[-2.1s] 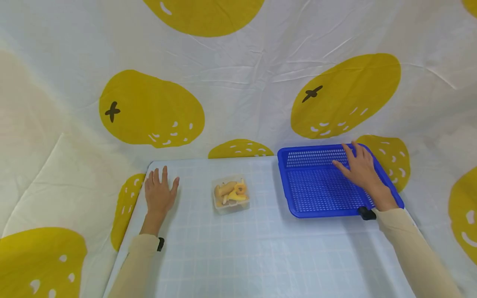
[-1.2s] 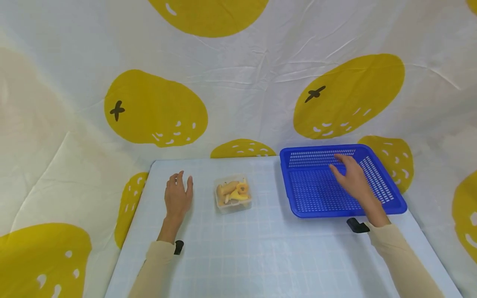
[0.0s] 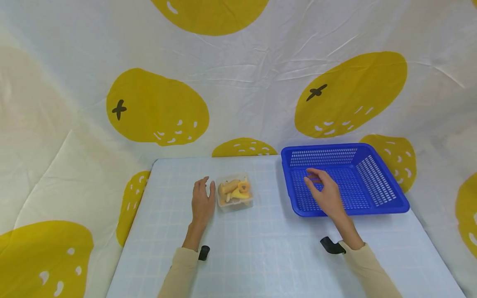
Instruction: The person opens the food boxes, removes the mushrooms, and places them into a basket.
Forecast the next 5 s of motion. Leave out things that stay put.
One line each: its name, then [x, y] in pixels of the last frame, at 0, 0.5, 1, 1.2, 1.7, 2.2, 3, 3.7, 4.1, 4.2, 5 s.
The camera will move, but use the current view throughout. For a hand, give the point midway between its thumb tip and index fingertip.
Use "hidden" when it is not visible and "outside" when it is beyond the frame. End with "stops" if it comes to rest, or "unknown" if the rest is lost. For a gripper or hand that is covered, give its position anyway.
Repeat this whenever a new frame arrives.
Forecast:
left hand: [209, 181] [216, 183] [217, 183] [217, 184] [220, 188] [228, 200] stops
right hand: [307, 177] [293, 183] [276, 189] [268, 193] [256, 203] [258, 206] [240, 214] stops

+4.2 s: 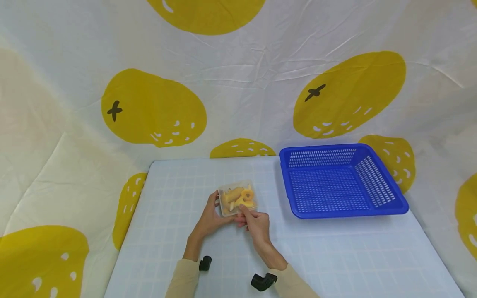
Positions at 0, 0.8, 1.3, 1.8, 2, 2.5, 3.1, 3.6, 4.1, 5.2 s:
left hand: [227, 205] [227, 205] [227, 205] [227, 205] [225, 203] [218, 194] stops
right hand: [238, 213] [239, 213] [239, 210] [253, 195] [254, 196] [254, 192] [250, 177] [247, 166] [246, 160] [240, 186]

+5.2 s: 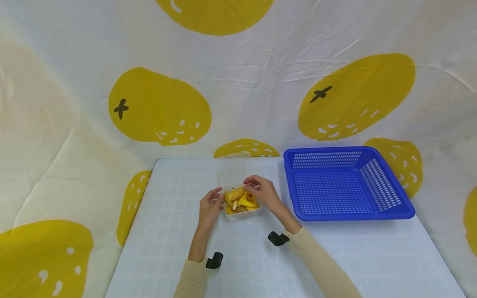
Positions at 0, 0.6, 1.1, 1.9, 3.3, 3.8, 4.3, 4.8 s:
yellow mushroom with curved stem: [247, 203] [244, 203] [246, 199] [274, 188] [304, 199] [304, 204] stops
right hand: [243, 187] [238, 206] [245, 201] [276, 185] [306, 198] [303, 197] [295, 182] [275, 180]

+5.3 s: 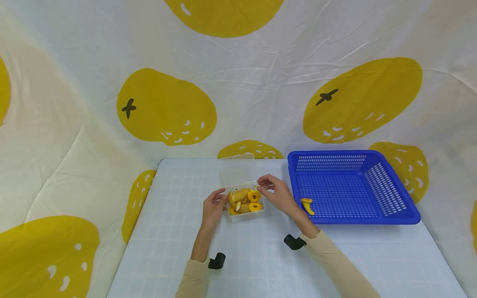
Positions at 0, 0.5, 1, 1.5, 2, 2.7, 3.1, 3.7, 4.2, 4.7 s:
tan mushroom with thick stem: [240, 195] [240, 195] [235, 197] [240, 191] [258, 184] [301, 180] [317, 184] [317, 196] [316, 201] [316, 201]
right hand: [257, 186] [238, 198] [235, 201] [239, 193] [258, 185] [304, 179] [319, 183] [319, 197] [315, 194] [301, 182]

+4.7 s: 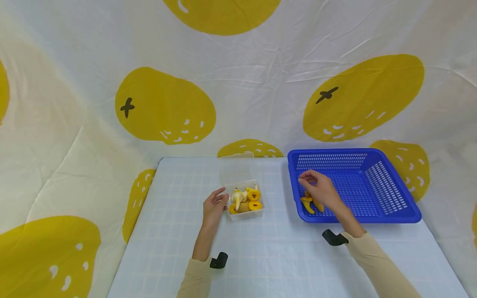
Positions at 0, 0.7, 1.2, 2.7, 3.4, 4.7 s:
yellow mushroom with dimpled cap: [254, 195] [254, 195] [253, 195] [309, 184] [328, 197] hidden
right hand: [301, 181] [265, 183] [250, 195] [313, 186] [333, 199] [311, 186]

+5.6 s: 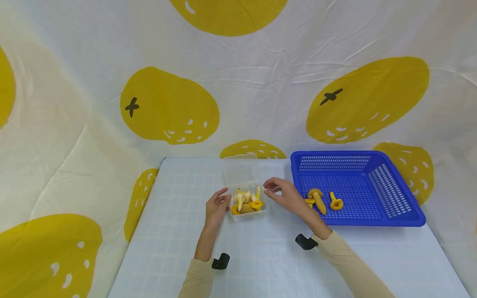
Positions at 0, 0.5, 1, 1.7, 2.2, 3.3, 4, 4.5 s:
yellow trumpet-shaped mushroom: [256, 204] [256, 204] [258, 200] [261, 193] [284, 186] [338, 197] [346, 209] [344, 211]
right hand: [264, 191] [250, 205] [251, 206] [262, 188] [287, 182] [346, 194] [351, 205] [337, 193]

